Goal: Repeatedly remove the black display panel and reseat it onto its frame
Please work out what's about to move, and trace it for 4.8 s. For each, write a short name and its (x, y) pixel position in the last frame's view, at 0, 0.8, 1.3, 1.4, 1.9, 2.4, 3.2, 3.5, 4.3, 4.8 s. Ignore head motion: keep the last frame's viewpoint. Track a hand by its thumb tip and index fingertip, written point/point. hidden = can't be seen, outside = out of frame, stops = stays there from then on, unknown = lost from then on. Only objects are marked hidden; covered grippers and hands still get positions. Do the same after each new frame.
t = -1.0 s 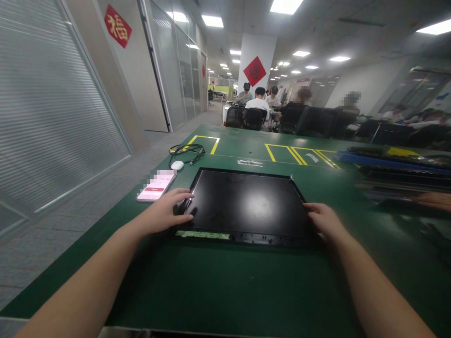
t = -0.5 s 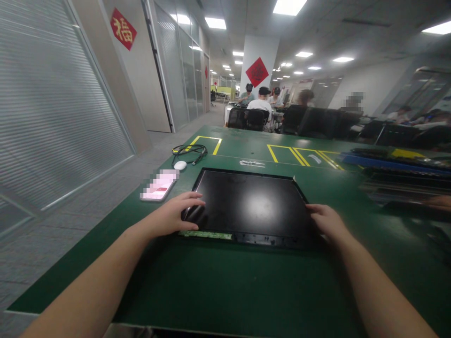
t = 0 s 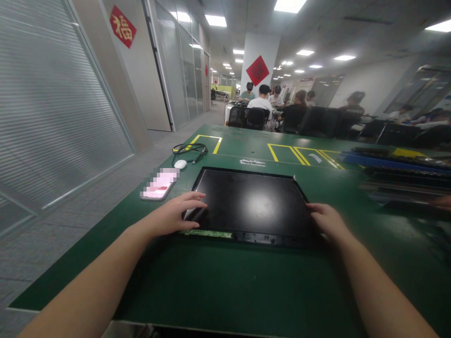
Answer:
left hand: (196, 224)/(207, 211) (191, 202)/(192, 195) (190, 206)/(193, 201) (190, 207)/(193, 202) (189, 205)/(196, 199) (189, 196)/(191, 185) (190, 199)/(193, 187) (190, 200)/(191, 187) stops

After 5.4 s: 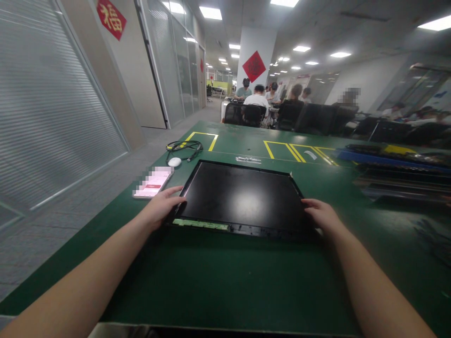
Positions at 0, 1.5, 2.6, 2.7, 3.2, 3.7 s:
left hand: (186, 200)/(184, 187) (191, 199)/(193, 186) (193, 202)/(190, 202) (192, 202)/(188, 201) (192, 201)/(186, 199) (190, 188)/(186, 189)

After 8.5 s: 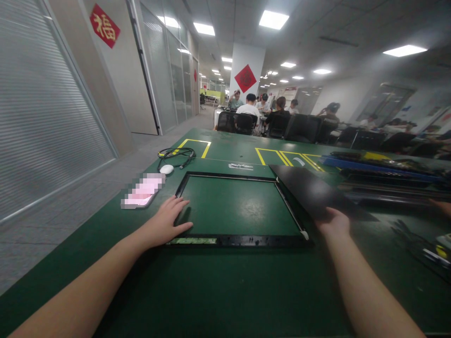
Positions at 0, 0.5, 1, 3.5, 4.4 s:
black display panel: hidden hidden (312, 191) (234, 193) (227, 191)
left hand: (192, 223)/(189, 203) (195, 227)/(191, 203) (195, 223)/(190, 202) (159, 192)/(167, 180) (165, 196)/(174, 183)

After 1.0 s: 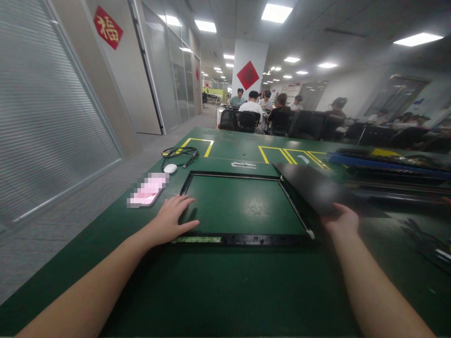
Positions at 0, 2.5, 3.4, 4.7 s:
black display panel: (317, 189) (237, 192) (231, 190) (236, 194)
left hand: (199, 221)/(194, 201) (163, 191)/(171, 179) (169, 195)/(177, 182) (179, 206)/(180, 194)
right hand: (332, 205)/(335, 200) (303, 204)/(296, 195) (304, 201)/(302, 195) (305, 200)/(303, 198)

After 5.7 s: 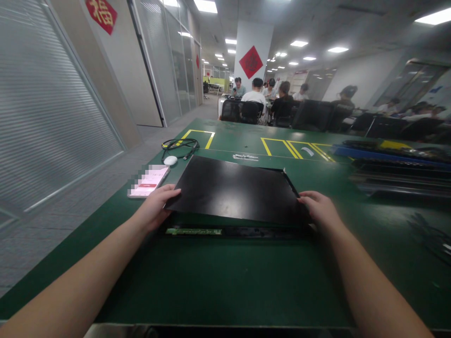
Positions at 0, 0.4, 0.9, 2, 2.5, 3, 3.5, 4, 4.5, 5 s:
left hand: (184, 192)/(181, 189) (186, 193)/(188, 181) (186, 194)/(189, 181) (187, 195)/(188, 183) (186, 195)/(188, 184) (185, 195)/(189, 183) (184, 193)/(189, 182) (186, 196)/(186, 184) (187, 192)/(187, 184) (188, 199)/(187, 193)

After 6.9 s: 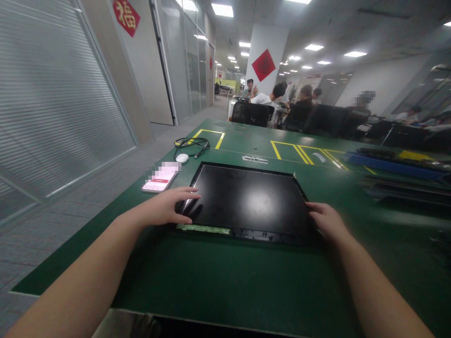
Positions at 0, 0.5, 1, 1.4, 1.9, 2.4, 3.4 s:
left hand: (191, 221)/(202, 197) (191, 220)/(206, 198) (191, 219)/(201, 181) (195, 210)/(197, 175) (195, 199)/(192, 176) (190, 199)/(193, 197) (191, 190)/(194, 182)

